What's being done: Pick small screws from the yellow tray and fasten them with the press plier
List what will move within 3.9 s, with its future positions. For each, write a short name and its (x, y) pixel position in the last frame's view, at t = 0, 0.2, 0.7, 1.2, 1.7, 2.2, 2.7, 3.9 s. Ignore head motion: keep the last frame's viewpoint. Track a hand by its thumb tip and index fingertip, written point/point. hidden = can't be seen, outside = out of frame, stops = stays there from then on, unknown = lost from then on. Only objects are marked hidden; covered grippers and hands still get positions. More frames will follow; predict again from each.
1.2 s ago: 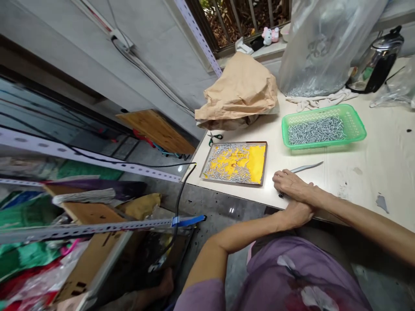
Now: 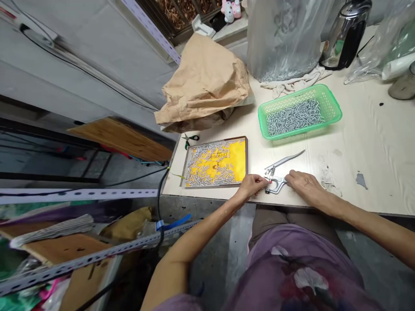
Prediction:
silver press plier: (279, 174) (280, 173) (279, 174) (280, 177) (280, 178) (287, 180) (292, 176) (285, 170)
left hand: (270, 181)/(267, 186) (270, 183)/(267, 188) (272, 187)/(266, 192) (270, 190)/(267, 193) (272, 190)/(268, 194) (288, 186)/(291, 170) (294, 179)/(291, 173) (282, 204)/(287, 198)
right hand: (291, 182)/(288, 184) (293, 182)/(289, 186) (293, 181)/(288, 185) (287, 185)/(285, 166) (291, 185)/(290, 166) (295, 188)/(292, 170) (299, 177)/(297, 173) (270, 184)/(273, 186)

